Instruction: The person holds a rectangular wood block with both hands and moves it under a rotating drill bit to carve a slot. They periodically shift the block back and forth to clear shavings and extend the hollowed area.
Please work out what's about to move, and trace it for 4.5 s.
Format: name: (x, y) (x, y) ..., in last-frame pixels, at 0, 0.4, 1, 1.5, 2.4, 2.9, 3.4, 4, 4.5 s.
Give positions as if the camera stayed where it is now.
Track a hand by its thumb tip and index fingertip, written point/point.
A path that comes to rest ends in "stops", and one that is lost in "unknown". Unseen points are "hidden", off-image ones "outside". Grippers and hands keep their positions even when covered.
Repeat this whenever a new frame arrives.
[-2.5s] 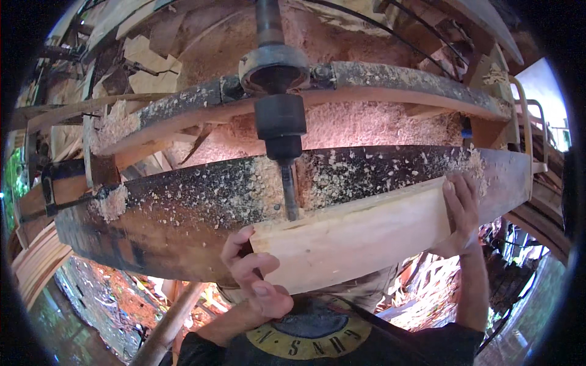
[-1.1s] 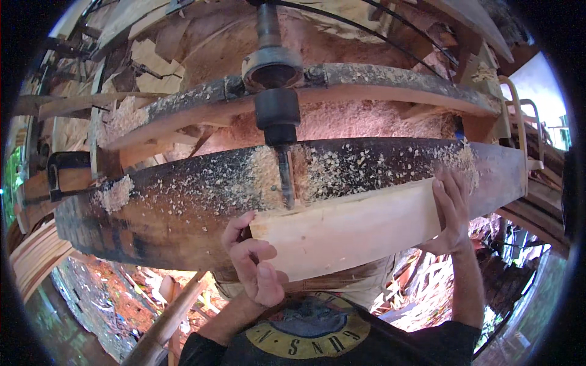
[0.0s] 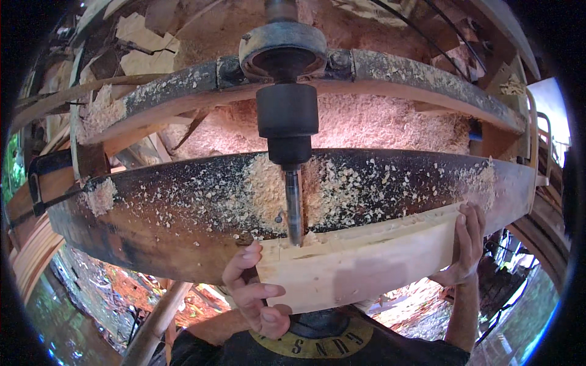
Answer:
pale rectangular wood block: (363, 264) (365, 262) (365, 260) (366, 247) (365, 259) (368, 259) stops
left hand: (268, 319)/(276, 286) (270, 308)/(273, 282) (269, 313)/(275, 283) (266, 290)/(267, 262) (275, 296)/(274, 290) (279, 297)/(277, 293) (273, 290)/(272, 286) (277, 297)/(277, 292) (277, 296)/(275, 293)
right hand: (428, 263)/(463, 214) (427, 262)/(463, 214) (429, 259)/(463, 214) (430, 249)/(465, 205) (427, 261)/(463, 216) (430, 258)/(465, 213) stops

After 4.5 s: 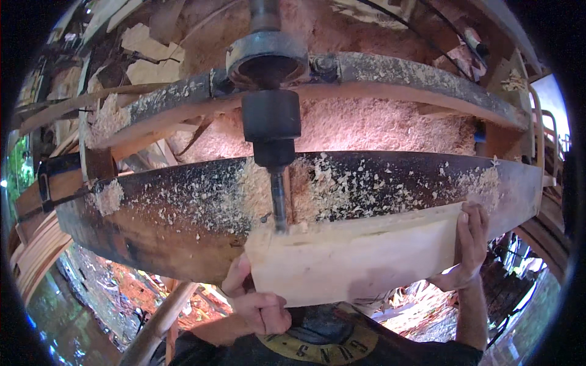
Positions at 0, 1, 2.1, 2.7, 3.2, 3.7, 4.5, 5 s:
pale rectangular wood block: (359, 258) (357, 258) (359, 256) (361, 254) (360, 255) (351, 258) (355, 255) (345, 254)
left hand: (267, 297)/(265, 294) (257, 293)/(260, 292) (265, 287)/(269, 283) (268, 286)/(274, 287) (272, 298)/(274, 291) (262, 295)/(260, 288) (271, 281)/(276, 278) (254, 281)/(255, 282)
right hand: (427, 262)/(466, 210) (425, 264)/(462, 211) (424, 263)/(463, 211) (425, 259)/(464, 208) (428, 263)/(463, 212) (420, 265)/(459, 214) (420, 264)/(461, 218) (412, 265)/(451, 216)

